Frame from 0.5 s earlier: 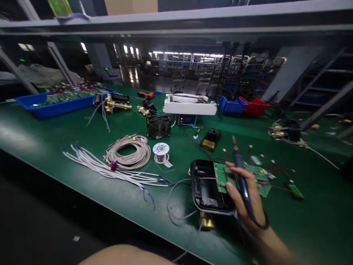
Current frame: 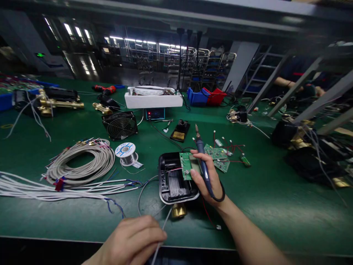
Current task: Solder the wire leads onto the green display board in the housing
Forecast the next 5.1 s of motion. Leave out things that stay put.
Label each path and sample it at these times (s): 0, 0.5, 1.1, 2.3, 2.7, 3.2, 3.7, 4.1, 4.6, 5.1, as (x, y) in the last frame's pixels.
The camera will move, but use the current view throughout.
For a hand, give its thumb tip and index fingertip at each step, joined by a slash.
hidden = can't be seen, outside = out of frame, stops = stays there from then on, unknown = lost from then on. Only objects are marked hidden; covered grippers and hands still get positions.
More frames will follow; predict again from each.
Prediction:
blue soldering iron: (202, 156) (201, 155) (201, 153) (202, 154) (205, 150) (197, 153) (198, 155) (226, 151) (235, 166) (230, 167)
grey cable with wire leads: (159, 243) (162, 245) (165, 248) (156, 225) (159, 226) (158, 227) (158, 230) (155, 236) stops
right hand: (192, 170)/(194, 157) (191, 171)/(193, 158) (192, 171)/(193, 158) (192, 171)/(192, 157) (197, 164)/(195, 150) (191, 167)/(185, 162) (190, 168)/(188, 169) (229, 153)/(226, 148) (247, 159)/(239, 161) (241, 159)/(233, 162)

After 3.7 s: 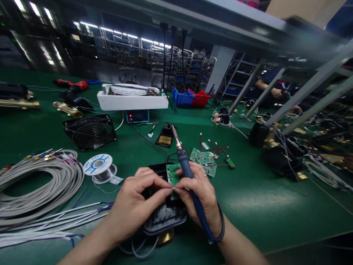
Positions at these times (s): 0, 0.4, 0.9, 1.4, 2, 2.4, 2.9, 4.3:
blue soldering iron: (186, 169) (215, 162) (226, 178) (221, 179) (221, 178) (207, 164) (177, 168) (224, 177)
grey cable with wire leads: (142, 257) (144, 254) (144, 251) (143, 251) (143, 251) (140, 254) outside (141, 252)
left hand: (168, 187)/(169, 191) (163, 183)/(163, 191) stops
right hand: (179, 186)/(176, 188) (219, 165)/(216, 158) (237, 170)/(229, 173) (231, 171)/(224, 173) (233, 170)/(225, 173) (207, 177)/(208, 167) (168, 186)/(164, 182) (239, 167)/(225, 171)

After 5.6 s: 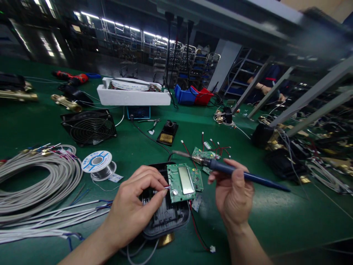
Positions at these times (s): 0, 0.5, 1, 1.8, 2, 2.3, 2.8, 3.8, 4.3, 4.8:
blue soldering iron: (223, 168) (190, 168) (189, 167) (188, 162) (187, 161) (189, 164) (189, 163) (195, 164) (188, 160) (189, 159)
green display board: (181, 182) (181, 184) (180, 183) (180, 179) (180, 179) (180, 180) (180, 179) (181, 178) (167, 168) (167, 169)
grey cable with wire leads: (140, 264) outside outside (138, 248) (134, 255) stops
short thin wire: hidden hidden hidden hidden (114, 206) (102, 202) (109, 186) (160, 152) (153, 158) hidden
left hand: (163, 186)/(163, 197) (162, 185)/(162, 195) (140, 213)/(143, 219) (149, 191)/(147, 198) (106, 200)/(115, 195) (90, 200)/(92, 200) (99, 190)/(106, 190) (158, 152)/(156, 159) (156, 160)/(153, 162) unknown
right hand: (235, 168)/(226, 164) (176, 198)/(182, 172) (178, 195)/(182, 174) (179, 187)/(181, 170) (179, 188)/(181, 171) (179, 188)/(181, 170) (180, 189)/(182, 171) (177, 192)/(180, 170) (175, 184)/(178, 163) (175, 187)/(180, 163)

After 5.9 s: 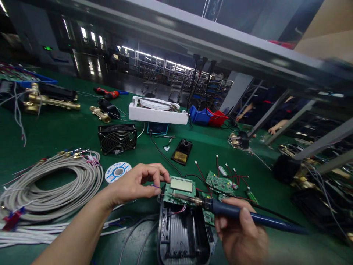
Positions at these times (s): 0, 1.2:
short thin wire: (156, 186) (162, 195)

